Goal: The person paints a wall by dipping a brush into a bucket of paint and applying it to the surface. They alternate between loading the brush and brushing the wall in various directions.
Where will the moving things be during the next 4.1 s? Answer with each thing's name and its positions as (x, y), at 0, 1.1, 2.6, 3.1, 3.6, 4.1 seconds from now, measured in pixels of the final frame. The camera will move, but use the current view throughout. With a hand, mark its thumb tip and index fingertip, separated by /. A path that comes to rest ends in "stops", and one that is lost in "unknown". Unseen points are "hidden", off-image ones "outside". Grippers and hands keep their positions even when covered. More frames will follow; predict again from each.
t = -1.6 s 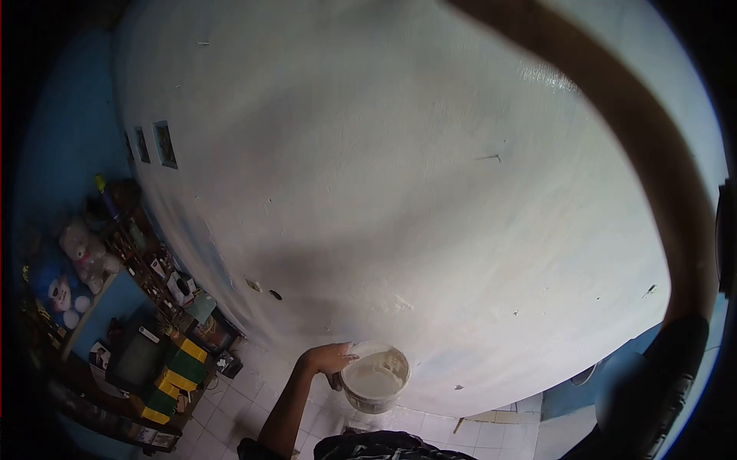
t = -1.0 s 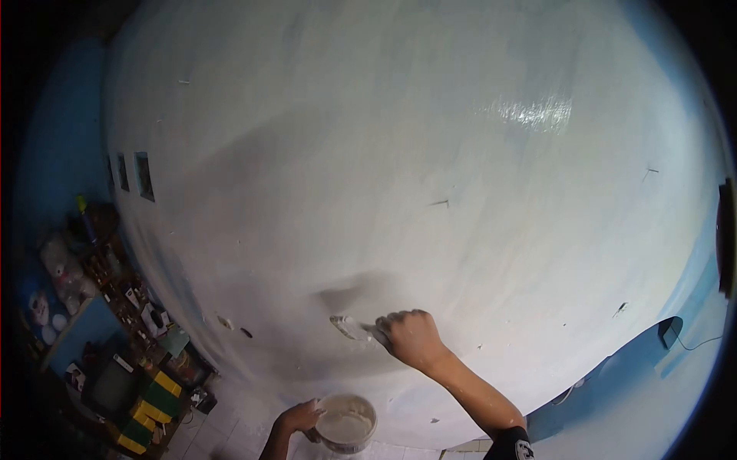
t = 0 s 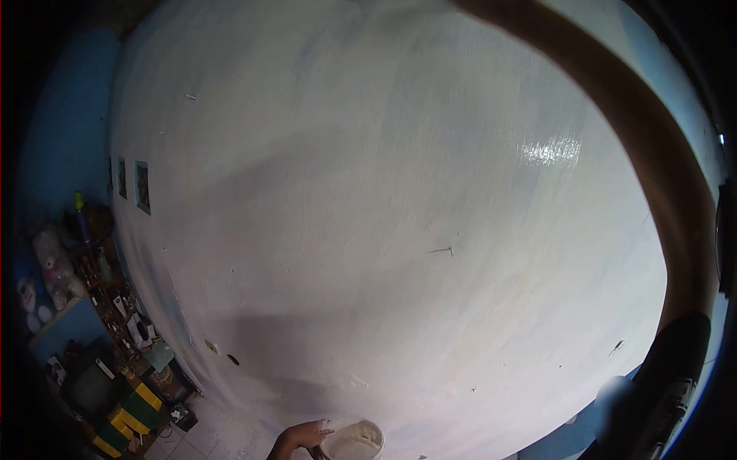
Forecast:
white plastic paint bucket: hidden (359, 447) outside outside (349, 458) (343, 455)
wide white paintbrush: hidden (495, 210) (462, 215) (396, 398) outside (358, 455)

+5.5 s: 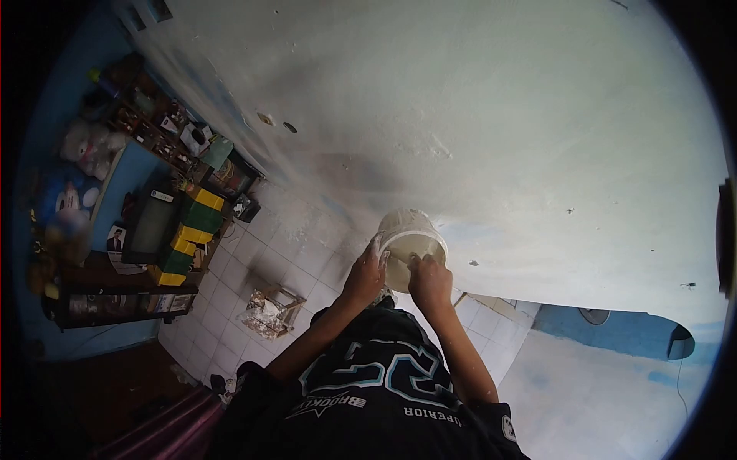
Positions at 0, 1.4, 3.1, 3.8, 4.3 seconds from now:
white plastic paint bucket: (411, 245) (388, 231) hidden outside outside
wide white paintbrush: (419, 250) (436, 241) hidden hidden hidden
left hand: (386, 254)/(379, 235) (356, 227)/(348, 220) unknown
right hand: (415, 266)/(416, 262) (474, 279)/(476, 266) unknown

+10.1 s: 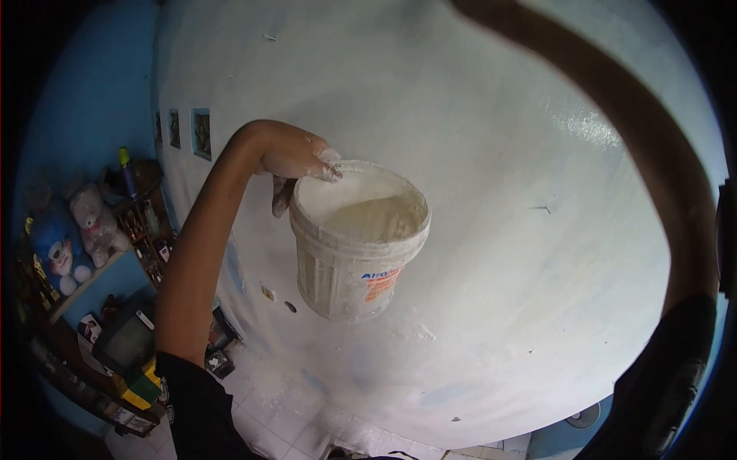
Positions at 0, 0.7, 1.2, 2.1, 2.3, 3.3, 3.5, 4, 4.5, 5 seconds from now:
white plastic paint bucket: (358, 239) (377, 376) (381, 427) (368, 428) (364, 426) (344, 402) (336, 399) (327, 404) (339, 403) (347, 397)
wide white paintbrush: hidden (436, 349) (397, 419) (384, 427) (379, 420) (371, 404) (365, 406) (347, 404) (345, 398) (357, 399)
left hand: (337, 180)/(325, 174) (353, 365)/(349, 350) (363, 432)/(354, 426) (354, 438)/(342, 429) (351, 437)/(338, 426) (333, 418)/(320, 403) (326, 416)/(312, 401) (310, 412)/(301, 405) (327, 412)/(313, 402) (337, 414)/(322, 400)
right hand: (452, 22)/(448, 17) (487, 360)/(487, 357) (418, 418)/(423, 421) (397, 434)/(404, 434) (396, 429)/(400, 426) (395, 419)/(396, 413) (390, 422)/(389, 414) (376, 416)/(370, 406) (359, 406)/(362, 406) (363, 413)/(361, 406)

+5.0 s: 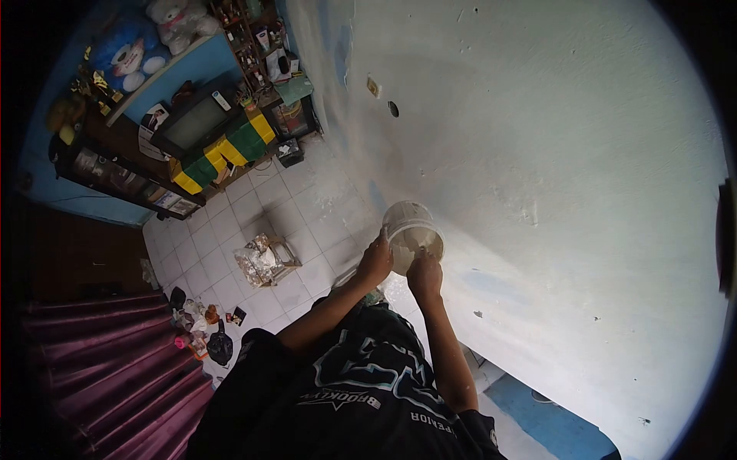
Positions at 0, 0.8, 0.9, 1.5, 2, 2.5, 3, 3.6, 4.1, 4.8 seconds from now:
white plastic paint bucket: (412, 236) (416, 239) (410, 238) (396, 240) (391, 239) (390, 241) (379, 223) (332, 200) (318, 224) (315, 237)
wide white paintbrush: (420, 243) (424, 247) (419, 244) (417, 250) (420, 249) (425, 250) (419, 223) (450, 71) (419, 111) (440, 81)
left hand: (391, 250)/(384, 225) (393, 251)/(388, 226) (388, 249)/(381, 226) (375, 243)/(367, 231) (371, 241)/(363, 229) (370, 243)/(363, 232) (358, 226)/(350, 219) (310, 212)/(308, 205) (298, 236)/(296, 226) (295, 249)/(291, 239)
right hand: (417, 262)/(420, 253) (420, 265)/(423, 259) (423, 267)/(425, 261) (433, 283)/(435, 273) (436, 284)/(437, 275) (440, 285)/(440, 278) (426, 269)/(415, 256) (412, 84)/(411, 82) (404, 110)/(400, 113) (410, 91)/(405, 94)

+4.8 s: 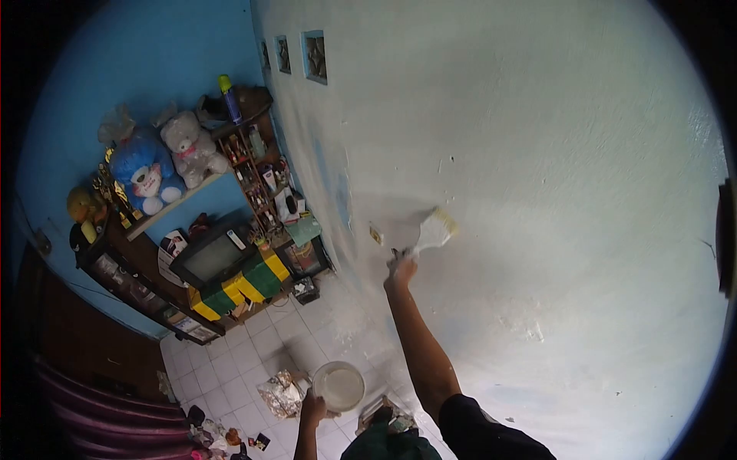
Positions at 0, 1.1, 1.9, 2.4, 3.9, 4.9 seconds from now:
white plastic paint bucket: (339, 386) (341, 403) (358, 404) (345, 410) (376, 392) (347, 397)
wide white paintbrush: (433, 232) (426, 236) (454, 213) (424, 274) (437, 346) (417, 283)
left hand: (320, 397)/(315, 388) (323, 412)/(318, 403) (337, 415)/(333, 404) (324, 421)/(321, 410) (357, 402)/(348, 392) (330, 410)/(322, 399)
right hand: (407, 248)/(404, 251) (411, 248)/(403, 254) (438, 231)/(426, 239) (415, 271)/(414, 275) (440, 367)/(434, 372) (400, 286)/(402, 288)

